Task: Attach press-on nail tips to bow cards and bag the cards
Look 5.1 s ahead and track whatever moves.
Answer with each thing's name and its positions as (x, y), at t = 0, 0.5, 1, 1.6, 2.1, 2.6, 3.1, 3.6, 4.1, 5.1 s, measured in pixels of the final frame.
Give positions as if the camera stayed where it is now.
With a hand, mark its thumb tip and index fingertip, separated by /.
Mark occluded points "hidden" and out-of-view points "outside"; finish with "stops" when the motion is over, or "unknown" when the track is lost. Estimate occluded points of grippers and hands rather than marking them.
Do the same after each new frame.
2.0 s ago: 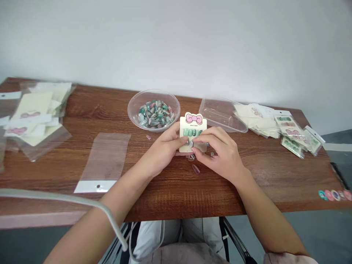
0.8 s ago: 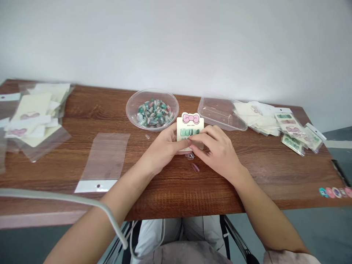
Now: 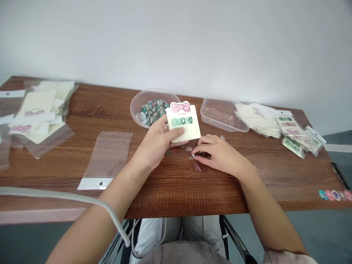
cream card with pink bow: (183, 123) (185, 124) (191, 130) (195, 134) (195, 133) (193, 133) (173, 115) stops
pale silvery nail tip: (193, 155) (200, 149) (203, 142) (198, 142) (197, 142) hidden hidden hidden hidden hidden
left hand: (192, 129)/(185, 115) (191, 129)/(187, 117) (195, 136)/(194, 121) (197, 139)/(198, 123) (199, 140)/(198, 123) (202, 141)/(199, 127) (184, 123)/(176, 112) (184, 122)/(178, 111) stops
right hand: (195, 156)/(192, 156) (203, 150)/(201, 150) (205, 142)/(201, 143) (201, 142)/(199, 142) (199, 141)/(198, 142) (196, 143)/(197, 140) (202, 136)/(197, 137) (187, 139)/(181, 138) (193, 141)/(191, 143) (195, 142)/(195, 138)

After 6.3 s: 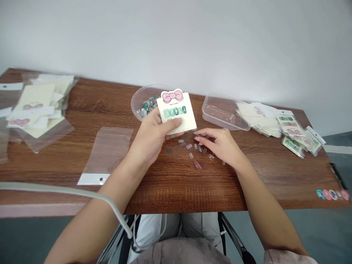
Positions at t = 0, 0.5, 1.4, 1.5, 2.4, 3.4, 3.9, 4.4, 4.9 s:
cream card with pink bow: (177, 113) (177, 113) (179, 115) (179, 115) (179, 116) (182, 117) (181, 117) (182, 119) (184, 121)
teal green nail tip: hidden hidden hidden hidden hidden (197, 138) (196, 138) (196, 139) (207, 134)
left hand: (186, 120)/(181, 110) (186, 120)/(180, 110) (190, 123)/(184, 111) (189, 123)/(184, 111) (190, 123)/(184, 110) (185, 119)/(185, 109) (184, 119)/(185, 109) (185, 120)/(185, 110) (188, 123)/(188, 114)
right hand: (197, 138)/(192, 137) (202, 135)/(196, 135) (194, 141)/(192, 146) (195, 140)/(193, 145) (200, 138)/(198, 142) (200, 139)/(198, 138) (196, 141)/(198, 138) (196, 141)/(196, 141) (206, 136)/(207, 134)

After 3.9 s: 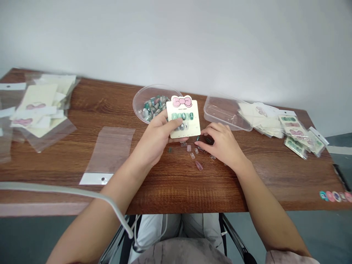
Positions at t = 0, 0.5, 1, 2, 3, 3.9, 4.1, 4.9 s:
cream card with pink bow: (183, 117) (184, 119) (186, 121) (195, 129) (195, 129) (191, 127) stops
dark grey patterned nail tip: (181, 127) (183, 128) (185, 130) (192, 138) hidden hidden hidden hidden
pale silvery nail tip: (186, 126) (187, 128) (189, 130) (196, 138) hidden hidden hidden hidden
teal green nail tip: (198, 139) (197, 139) (208, 134) (199, 137) (200, 137) (197, 136) stops
left hand: (186, 119)/(187, 109) (187, 120)/(187, 110) (190, 124)/(190, 114) (201, 131)/(198, 125) (207, 139)/(199, 125) (204, 136)/(194, 123) stops
right hand: (198, 141)/(200, 138) (197, 141)/(198, 141) (208, 136)/(209, 134) (201, 140)/(199, 139) (226, 132)/(221, 131) (218, 144)/(217, 144) (219, 143)/(214, 144) (219, 142)/(218, 142)

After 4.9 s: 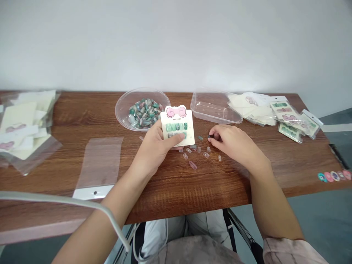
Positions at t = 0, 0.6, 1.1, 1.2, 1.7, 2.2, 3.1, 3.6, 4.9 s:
cream card with pink bow: (178, 128) (180, 129) (183, 132) (184, 132) (184, 132) (184, 132) (186, 132) (188, 134) (196, 123)
dark grey patterned nail tip: hidden hidden hidden hidden hidden hidden hidden (186, 143) (193, 130)
pale silvery nail tip: hidden hidden hidden hidden hidden hidden hidden (189, 143) (196, 131)
teal green nail tip: (185, 136) (187, 136) (190, 139) (190, 140) (191, 140) (191, 140) (192, 141) (193, 143) hidden
left hand: (190, 136)/(181, 122) (190, 135)/(183, 122) (193, 137)/(187, 124) (193, 137)/(188, 125) (194, 138)/(189, 126) (194, 137)/(188, 125) (195, 137)/(191, 123) (185, 130)/(190, 124) (123, 150)/(115, 151)
right hand: (212, 138)/(211, 138) (206, 143)/(205, 142) (198, 142)/(197, 143) (198, 142)/(196, 142) (197, 141)/(195, 142) (195, 141)/(194, 142) (194, 142)/(198, 124) (190, 144)/(191, 138) (198, 131)/(197, 125)

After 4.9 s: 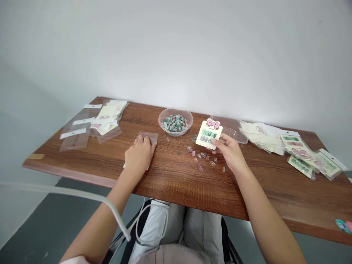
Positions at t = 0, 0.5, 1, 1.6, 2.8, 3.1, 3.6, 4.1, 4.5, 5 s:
cream card with pink bow: (210, 134) (211, 133) (211, 133) (213, 132) (238, 123) (239, 123) (239, 123) (239, 123) (249, 122) (241, 126)
clear bag with white header: (142, 150) (141, 165) (140, 173) (139, 183) (195, 141) (196, 143) (197, 138) (203, 142) (203, 139) (204, 148)
dark grey patterned nail tip: (206, 139) (207, 138) (208, 138) (210, 138) (234, 127) (234, 128) (235, 128) (235, 127) (240, 128) (235, 133)
pale silvery nail tip: (208, 140) (209, 139) (210, 139) (212, 139) (235, 129) (236, 129) (237, 130) (237, 129) (242, 131) (237, 134)
teal green nail tip: hidden (212, 140) (212, 140) (214, 140) (238, 131) (238, 131) (239, 131) (240, 131) (244, 132) (238, 136)
left hand: (155, 143)/(149, 142) (143, 164)/(140, 160) unknown
right hand: (210, 140)/(210, 137) (211, 139)/(211, 137) (212, 139)/(212, 137) (214, 138)/(214, 135) (238, 128)/(239, 126) (240, 128)/(243, 124) (240, 128)/(252, 120) (241, 128)/(251, 118) (245, 130)/(276, 116) (239, 132)/(241, 126)

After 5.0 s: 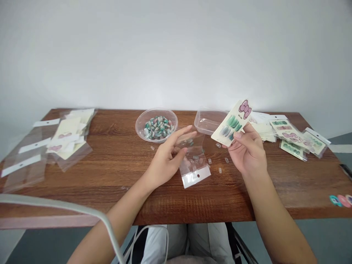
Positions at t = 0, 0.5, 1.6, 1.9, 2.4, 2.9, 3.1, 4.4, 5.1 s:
cream card with pink bow: (233, 124) (228, 125) (216, 131) (218, 130) (215, 131) (212, 133) (215, 131) (202, 140) (199, 144)
clear bag with white header: (193, 161) (188, 159) (191, 168) (191, 166) (190, 169) (189, 163) (187, 162) (184, 168) (191, 172)
dark grey patterned nail tip: (227, 132) (221, 132) (210, 138) (212, 137) (206, 136) (204, 135) (207, 133) hidden hidden
pale silvery nail tip: (229, 134) (223, 135) (211, 141) (212, 139) (207, 139) (204, 138) (207, 136) hidden hidden
teal green nail tip: (230, 136) (224, 137) (212, 143) (213, 142) (207, 142) (204, 140) (207, 139) hidden hidden
dark green nail tip: (232, 139) (225, 140) hidden hidden (207, 145) (204, 145) (207, 143) hidden hidden
left hand: (189, 150)/(192, 127) (194, 147)/(196, 140) (200, 156)/(196, 142) (200, 157)/(197, 141) (198, 156)/(195, 140) (197, 152)/(193, 137) (193, 143)/(190, 139) (192, 153)/(188, 143) (191, 157)/(189, 141)
right hand: (232, 132)/(232, 123) (225, 134)/(230, 120) (212, 142)/(221, 127) (213, 140)/(221, 126) (208, 143)/(220, 132) (206, 142)/(216, 135) (207, 141)/(219, 132) (198, 151)/(209, 140) (199, 153)/(203, 143)

